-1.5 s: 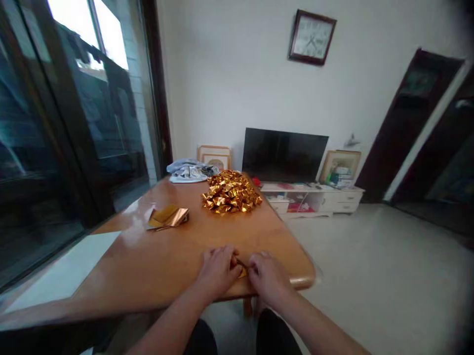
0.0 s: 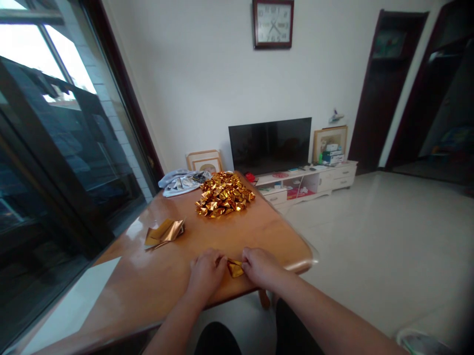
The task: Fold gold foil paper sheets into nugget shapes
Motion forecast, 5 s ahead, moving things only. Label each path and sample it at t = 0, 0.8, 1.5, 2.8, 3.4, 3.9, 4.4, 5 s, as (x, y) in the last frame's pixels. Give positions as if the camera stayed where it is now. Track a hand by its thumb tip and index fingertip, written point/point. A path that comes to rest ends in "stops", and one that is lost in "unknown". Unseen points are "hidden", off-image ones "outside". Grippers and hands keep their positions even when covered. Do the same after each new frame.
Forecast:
gold foil paper piece: (236, 268) (233, 268) (224, 275) (213, 331) (201, 321) (201, 326) outside (197, 323)
left hand: (224, 258)/(226, 262) (229, 264)/(225, 260) (218, 271)/(218, 270) (195, 307)/(218, 314) (187, 310)/(198, 313) (184, 315)/(192, 308) (203, 334)/outside (197, 311)/(196, 322)
right hand: (246, 265)/(246, 264) (243, 264)/(241, 261) (234, 275)/(233, 271) (226, 312)/(233, 322) (220, 304)/(226, 316) (224, 305)/(227, 318) (219, 318)/(221, 334) (213, 305)/(206, 309)

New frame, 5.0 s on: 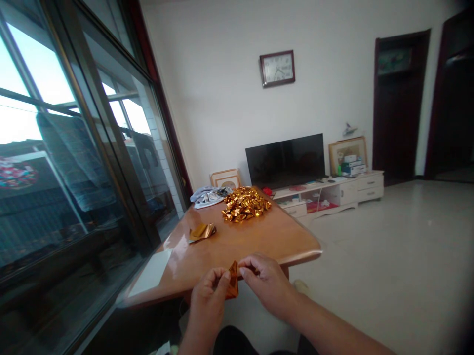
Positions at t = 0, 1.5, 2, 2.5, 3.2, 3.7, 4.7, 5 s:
gold foil paper piece: (233, 281) (235, 277) (237, 274) (238, 286) (241, 291) (241, 281) (247, 293) (247, 283)
right hand: (243, 270)/(238, 274) (241, 267)/(240, 273) (242, 267)/(243, 275) (245, 261)/(246, 271) (243, 266)/(249, 278) (253, 261)/(254, 274) (243, 282)/(250, 288) (246, 274)/(252, 281)

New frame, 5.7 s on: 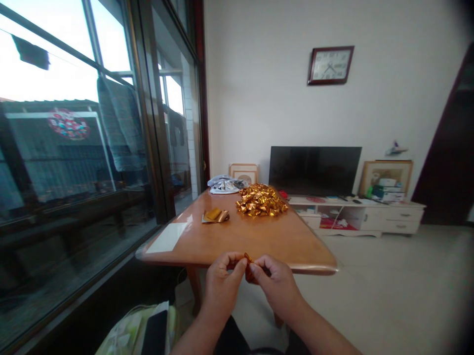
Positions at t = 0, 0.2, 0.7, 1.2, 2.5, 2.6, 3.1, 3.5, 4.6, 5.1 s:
left hand: (247, 260)/(246, 262) (247, 259)/(246, 262) (242, 260)/(240, 272) (239, 256)/(237, 268) (237, 257)/(236, 267) (234, 254)/(234, 263) (232, 258)/(232, 261) (235, 261)/(231, 264) (233, 266)/(232, 266) (240, 270)/(235, 268)
right hand: (252, 265)/(253, 276) (251, 266)/(253, 277) (250, 268)/(250, 276) (251, 267)/(252, 277) (255, 261)/(255, 277) (254, 262)/(253, 277) (254, 264)/(250, 273) (254, 265)/(249, 268) stops

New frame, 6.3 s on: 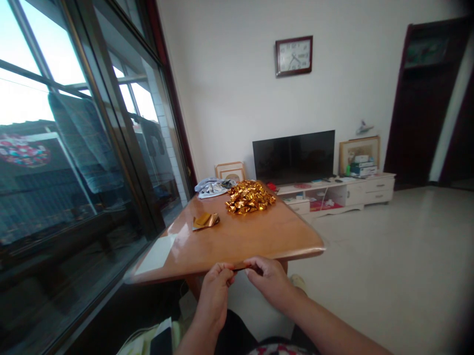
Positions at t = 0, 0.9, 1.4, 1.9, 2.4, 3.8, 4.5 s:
left hand: (233, 273)/(234, 271) (234, 270)/(232, 264) (237, 270)/(235, 258) unknown
right hand: (249, 272)/(243, 269) (250, 265)/(242, 261) (249, 263)/(241, 259) (249, 267)/(240, 261) (252, 265)/(242, 258) (254, 272)/(251, 278) (252, 270)/(251, 278)

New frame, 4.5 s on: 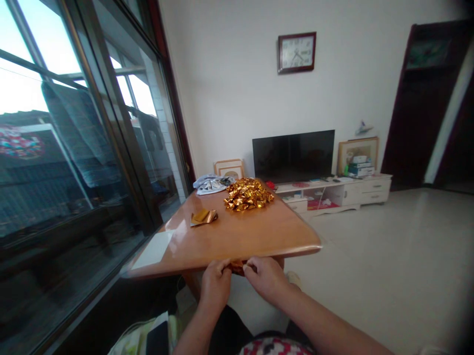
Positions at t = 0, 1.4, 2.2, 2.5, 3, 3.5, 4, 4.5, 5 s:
left hand: (228, 272)/(237, 263) (247, 274)/(246, 282) (245, 277)/(244, 281) (244, 277)/(242, 282) (239, 272)/(239, 276) (240, 265)/(233, 260) (232, 268)/(236, 257) (233, 272)/(238, 260) (232, 274)/(239, 265)
right hand: (249, 266)/(247, 274) (258, 262)/(258, 270) (255, 264)/(257, 270) (256, 264)/(257, 271) (248, 263)/(251, 271) (253, 263)/(248, 266) (253, 265)/(243, 259) (253, 266)/(248, 267) (252, 267)/(249, 273)

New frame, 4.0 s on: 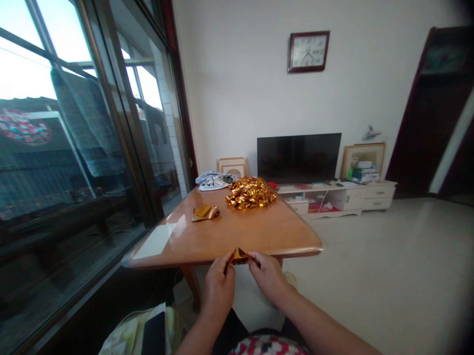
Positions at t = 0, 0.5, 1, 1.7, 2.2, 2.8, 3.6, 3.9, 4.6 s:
gold foil paper piece: (238, 256) (238, 261) (239, 263) (237, 266) (234, 272) (236, 272) (230, 261) (233, 262) (234, 260)
left hand: (231, 265)/(236, 254) (232, 269)/(237, 257) (231, 270)/(238, 262) (233, 256)/(237, 254) (227, 254)/(236, 260) (231, 254)/(242, 263) (219, 249)/(227, 244) (221, 251)/(230, 244) (217, 250)/(231, 243)
right hand: (252, 262)/(243, 257) (252, 264)/(248, 264) (251, 265)/(248, 270) (249, 271)/(249, 278) (250, 277)/(245, 274) (249, 276)/(246, 280) (250, 264)/(250, 272) (245, 265)/(245, 278) (247, 264)/(247, 275)

